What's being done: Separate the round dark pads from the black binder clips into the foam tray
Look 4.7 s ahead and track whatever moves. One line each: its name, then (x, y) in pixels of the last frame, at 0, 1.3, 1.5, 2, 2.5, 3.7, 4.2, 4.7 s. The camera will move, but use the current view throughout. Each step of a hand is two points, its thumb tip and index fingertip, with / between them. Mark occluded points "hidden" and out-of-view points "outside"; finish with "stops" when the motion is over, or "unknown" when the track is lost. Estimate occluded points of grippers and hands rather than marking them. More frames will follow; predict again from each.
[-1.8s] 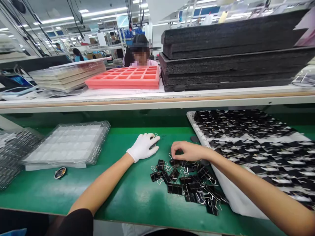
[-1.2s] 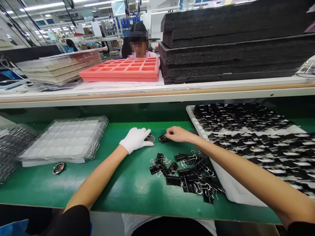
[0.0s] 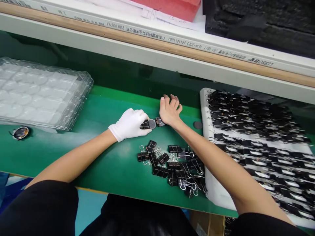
round watch part with dark pad: (152, 123) (151, 116) (151, 119) (149, 124) (150, 125) hidden hidden hidden
black binder clip: (145, 125) (147, 116) (146, 120) (145, 124) (146, 126) hidden hidden hidden
black binder clip: (159, 122) (157, 112) (155, 116) (152, 121) (152, 121) (241, 165) hidden hidden
round watch part with orange ribbon: (21, 133) (21, 133) (21, 133) (21, 133) (21, 133) (21, 133) (21, 133) (57, 139)
left hand: (150, 128)/(147, 122) (149, 117)/(145, 118) (145, 111)/(140, 121) (146, 114)/(141, 121) (148, 120)/(142, 122) (149, 116)/(151, 113) (64, 141)/(49, 131) (60, 145)/(51, 137)
right hand: (162, 98)/(163, 96) (157, 112)/(155, 108) (155, 125)/(159, 121) (150, 129)/(152, 127) (150, 128)/(155, 128) (240, 173)/(240, 165) unknown

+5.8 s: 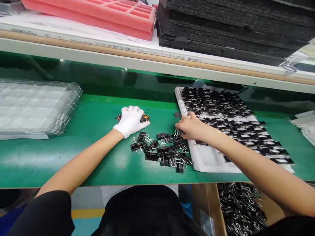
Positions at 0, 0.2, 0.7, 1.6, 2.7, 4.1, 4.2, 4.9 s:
black binder clip: hidden hidden (162, 137) (158, 125) (155, 118) (151, 115) (151, 115) (142, 114)
black binder clip: hidden hidden hidden (169, 138) (169, 138) (169, 138) (169, 138) (159, 121)
right hand: (185, 132)/(181, 130) (175, 118)/(169, 117) (149, 120)/(140, 116) (163, 124)/(159, 128) (156, 99)/(155, 99) (156, 108)/(157, 110) (162, 128)/(166, 125) (160, 121)/(164, 122)

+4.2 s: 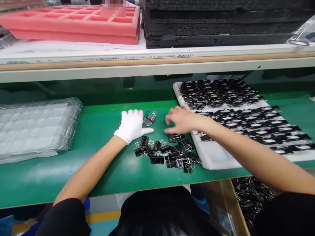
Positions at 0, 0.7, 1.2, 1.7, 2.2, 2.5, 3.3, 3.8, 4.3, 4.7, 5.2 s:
round watch part with orange ribbon: (147, 123) (147, 119) (149, 120) (153, 121) (154, 122) (156, 122) (163, 126) hidden hidden hidden hidden
round dark pad: (147, 121) (147, 118) (149, 119) (153, 120) (154, 121) (154, 119) (164, 125) hidden hidden hidden hidden
black binder clip: (151, 117) (143, 118) (143, 119) (148, 120) (149, 121) (149, 118) (156, 123) (215, 142) (215, 142) (218, 144) (218, 144)
black binder clip: (173, 138) (161, 122) (160, 122) (159, 122) (159, 122) (158, 120) (169, 126) (226, 142) (225, 142) (228, 143) (228, 143)
left hand: (152, 128)/(144, 114) (146, 122)/(144, 115) (148, 124)/(145, 116) (153, 126)/(150, 117) (156, 126)/(153, 117) (154, 124)/(152, 115) (149, 107)/(149, 124) (141, 106)/(143, 109) (137, 108)/(140, 109) (128, 114)/(128, 109) (132, 126)/(128, 116)
right hand: (164, 130)/(168, 126) (162, 122)/(166, 123) (155, 98)/(156, 98) (159, 99)/(159, 98) (160, 99)/(159, 100) (160, 97)/(158, 99) (171, 127)/(166, 122) (225, 145)/(219, 140) (224, 145)/(221, 139) (230, 145)/(226, 141) (301, 183)/outside

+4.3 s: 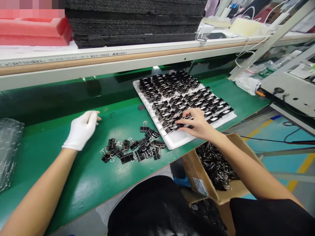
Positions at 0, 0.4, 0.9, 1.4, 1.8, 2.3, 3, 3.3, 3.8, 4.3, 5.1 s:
round watch part with orange ribbon: (86, 134) (86, 134) (87, 134) (84, 133) (85, 134) (89, 133) (109, 127) (110, 129) (113, 129) (111, 127) (116, 126)
round dark pad: (141, 108) (141, 108) (141, 108) (141, 108) (141, 108) (141, 108) (135, 108) (113, 127) (109, 128) (107, 126) (112, 125)
black binder clip: hidden hidden hidden hidden hidden hidden hidden (114, 145) (114, 145) (115, 135) (122, 125)
left hand: (94, 115)/(99, 115) (85, 124)/(86, 119) (95, 135)/(89, 125) (93, 134)/(87, 123) (94, 139)/(80, 124) (96, 138)/(86, 122) (110, 131)/(105, 114) (111, 133)/(106, 116) (112, 134)/(108, 119) (110, 131)/(106, 122) (114, 128)/(112, 115)
right hand: (179, 127)/(176, 123) (181, 125)/(180, 123) (228, 138)/(240, 130) (208, 163)/(210, 160) (209, 158)/(214, 153) (210, 151)/(229, 136) (136, 112)/(133, 110) (114, 130)/(110, 126) (111, 132)/(109, 132) (115, 131)/(119, 134) (112, 105)/(114, 108)

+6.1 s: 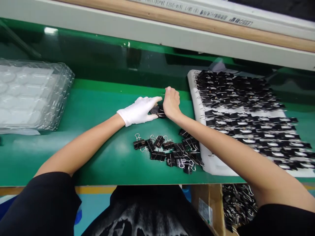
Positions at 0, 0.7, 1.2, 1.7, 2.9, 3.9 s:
round watch part with orange ribbon: (155, 111) (149, 108) (152, 111) (156, 116) (160, 113) (164, 112)
round dark pad: (155, 110) (149, 107) (152, 111) (156, 115) (160, 112) (165, 111)
black binder clip: (161, 112) (148, 101) (145, 109) (148, 116) (154, 114) (154, 108)
black binder clip: (159, 141) (161, 131) (165, 113) (166, 114) (163, 111) (169, 112)
left hand: (156, 116)/(161, 100) (143, 113)/(149, 104) (147, 115)/(146, 106) (151, 120)/(146, 113) (157, 117)/(152, 110) (146, 93)/(150, 103)
right hand: (168, 88)/(163, 88) (160, 129)/(162, 130) (162, 106)/(174, 113) (157, 93)/(153, 89) (168, 92)/(167, 90) (171, 114)/(170, 113)

